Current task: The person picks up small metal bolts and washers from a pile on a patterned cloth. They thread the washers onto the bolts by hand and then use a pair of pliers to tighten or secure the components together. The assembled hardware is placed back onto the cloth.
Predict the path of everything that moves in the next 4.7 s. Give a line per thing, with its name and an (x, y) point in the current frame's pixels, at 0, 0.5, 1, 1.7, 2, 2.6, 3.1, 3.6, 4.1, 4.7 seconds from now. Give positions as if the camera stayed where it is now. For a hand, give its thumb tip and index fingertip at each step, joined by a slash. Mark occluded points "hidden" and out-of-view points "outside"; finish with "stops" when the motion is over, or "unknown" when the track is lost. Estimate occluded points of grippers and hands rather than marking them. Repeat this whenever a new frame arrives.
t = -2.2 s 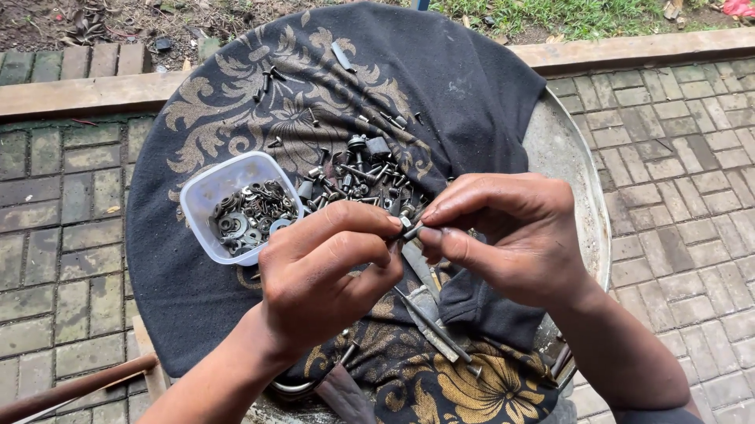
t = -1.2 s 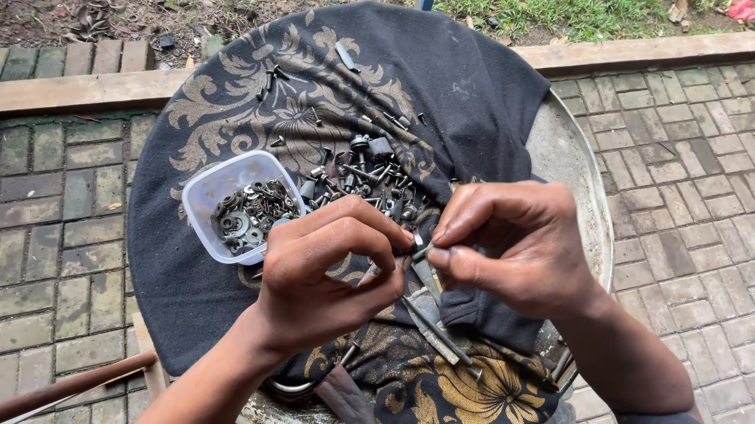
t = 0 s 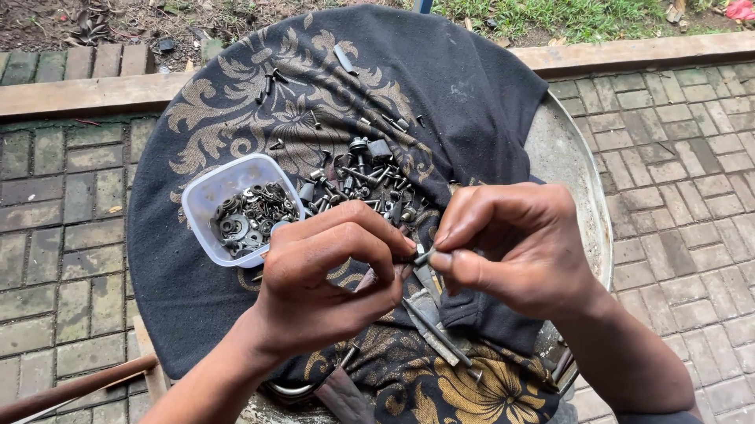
small dark metal bolt: (423, 257) (428, 276) (428, 290) (425, 284) (425, 284) (421, 246) (414, 236) (418, 243) (419, 246) (421, 252)
small silver nut: (419, 250) (424, 271) (421, 290) (419, 286) (418, 286) (409, 228) (403, 224) (408, 233) (406, 236) (414, 257)
left hand: (410, 264)/(389, 278) (416, 283)/(399, 289) (406, 295)/(392, 299) (401, 292)/(402, 291) (402, 288)/(397, 290) (401, 249)/(386, 257) (392, 244)/(384, 254) (394, 246)/(386, 268) (395, 248)/(386, 271) (395, 290)/(389, 293)
right hand: (434, 259)/(452, 251) (433, 274)/(456, 266) (442, 285)/(444, 284) (440, 272)/(436, 277) (438, 274)/(435, 279) (423, 256)/(439, 247) (422, 246)/(431, 235) (423, 252)/(441, 239) (429, 253)/(449, 239) (429, 245)/(451, 234)

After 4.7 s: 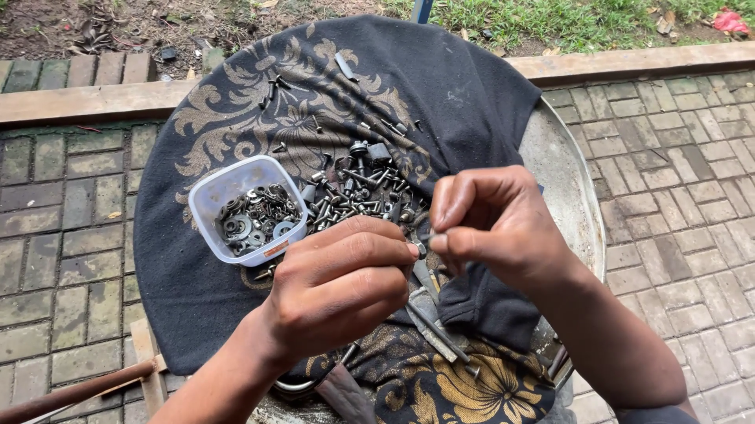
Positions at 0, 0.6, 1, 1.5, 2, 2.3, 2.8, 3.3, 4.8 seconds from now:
small dark metal bolt: (426, 247) (423, 251) (424, 251) (424, 250) (422, 253) (423, 260) (425, 265) (433, 276) (434, 292)
small silver nut: (420, 250) (416, 238) (416, 240) (413, 245) (412, 247) (414, 253) (415, 260) (426, 276) hidden
left hand: (403, 280)/(396, 285) (405, 246)/(401, 246) (411, 249)/(394, 258) (403, 248)/(388, 268) (403, 254)/(387, 267) (404, 258)/(389, 269) (414, 263)/(402, 265) (413, 279)/(417, 278) (420, 296)/(419, 298)
right hand: (433, 241)/(454, 231) (430, 263)/(440, 247) (426, 261)/(450, 243) (426, 257)/(456, 239) (421, 262)/(450, 245) (424, 266)/(454, 245) (425, 274)/(457, 254) (434, 284)/(465, 262) (442, 295)/(467, 267)

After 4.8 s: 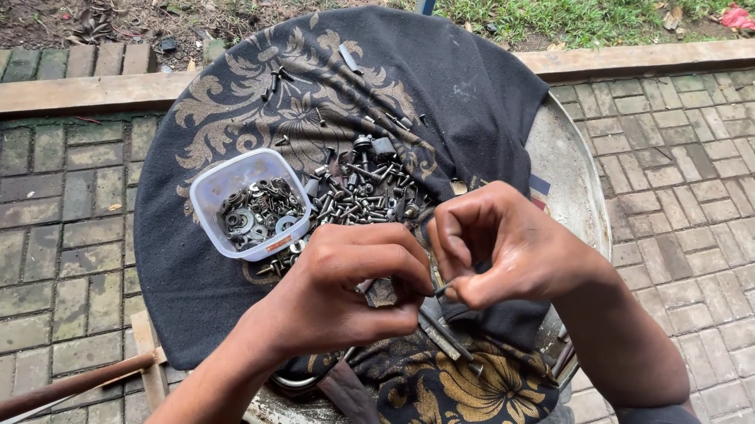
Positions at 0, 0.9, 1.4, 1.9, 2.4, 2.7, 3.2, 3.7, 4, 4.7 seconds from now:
small dark metal bolt: (441, 290) (429, 213) (424, 224) (424, 229) (415, 218) (412, 215) (417, 225) stops
small silver nut: hidden (418, 229) (421, 234) (414, 223) (411, 217) (406, 214) (413, 218) stops
left hand: (427, 294)/(427, 296) (410, 244)/(410, 251) (415, 240)/(413, 238) (411, 233)/(414, 229) (408, 230)/(411, 230) (400, 217)/(394, 225) (403, 228)/(402, 240) (403, 231)/(396, 249) stops
right hand: (449, 293)/(476, 265) (432, 227)/(426, 205) (434, 236)/(425, 220) (432, 240)/(422, 222) (420, 234)/(416, 213) (431, 203)/(430, 199) (422, 231)/(425, 230) (426, 230)/(433, 236) stops

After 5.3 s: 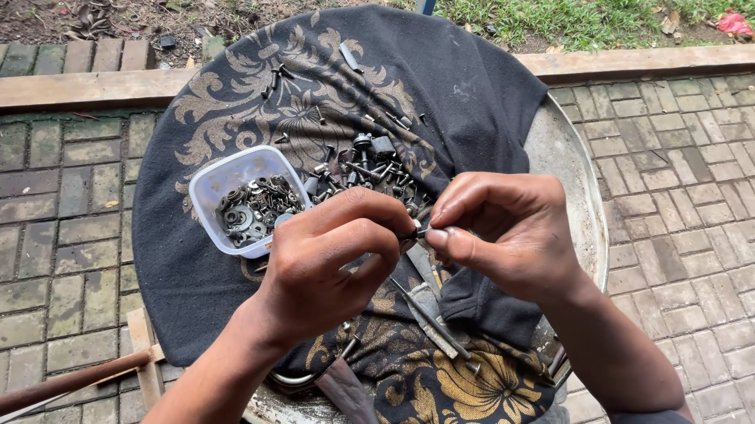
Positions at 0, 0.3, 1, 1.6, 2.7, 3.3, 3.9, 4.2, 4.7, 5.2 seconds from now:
small dark metal bolt: (421, 232) (420, 235) (420, 222) (424, 227) (425, 246) (424, 246) (424, 237) (421, 242) (423, 248) (434, 258)
small silver nut: (416, 225) (417, 227) (411, 221) (415, 226) (420, 243) (419, 243) (416, 237) (416, 238) (419, 245) (427, 258)
left hand: (400, 231)/(393, 255) (400, 233)/(391, 260) (398, 229)/(389, 250) (405, 235)/(394, 254) (399, 245)/(389, 273) (394, 243)/(385, 276) (399, 243)/(384, 272) (400, 244)/(385, 268) (402, 251)/(387, 277) (398, 261)/(386, 289)
right hand: (428, 235)/(440, 229) (428, 237)/(440, 230) (429, 234)/(429, 220) (428, 238)/(436, 228) (430, 249)/(458, 222) (428, 249)/(457, 225) (426, 243)/(468, 232) (422, 247)/(462, 235) (430, 251)/(479, 240) (445, 262)/(491, 248)

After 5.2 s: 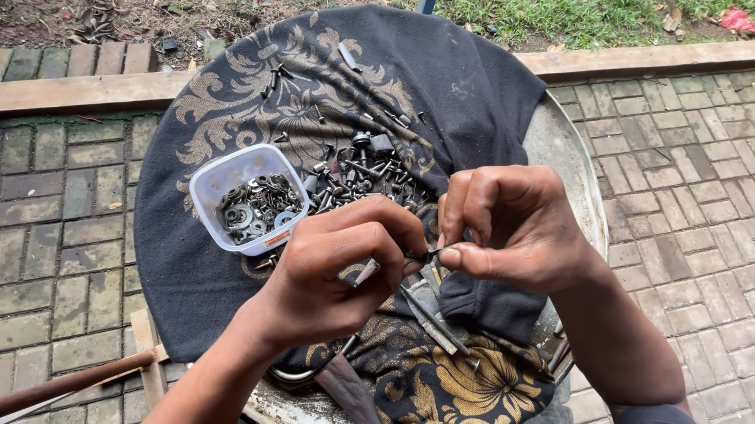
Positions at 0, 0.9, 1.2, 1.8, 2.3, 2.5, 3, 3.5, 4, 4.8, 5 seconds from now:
small dark metal bolt: (434, 252) (445, 225) (428, 165) hidden hidden hidden (372, 285) (377, 285) (373, 285) stops
small silver nut: (427, 252) (425, 248) (412, 225) hidden hidden hidden (367, 279) (371, 281) (364, 286) stops
left hand: (399, 255)/(387, 282) (405, 253)/(388, 275) (397, 243)/(402, 242) (351, 290)/(353, 277) (354, 288)/(352, 275) (352, 287)/(349, 276) (363, 289)/(360, 284) (368, 292)/(360, 287) (371, 294)/(365, 284) stops
right hand: (446, 256)/(491, 242) (452, 230)/(489, 219) (429, 173)/(428, 160) (375, 265)/(375, 262) (375, 273)/(376, 269) (374, 270)/(375, 265) (376, 286)/(370, 284) (384, 286)/(377, 285) (382, 281)/(378, 283) (381, 282)/(378, 285) (382, 276)/(379, 280)

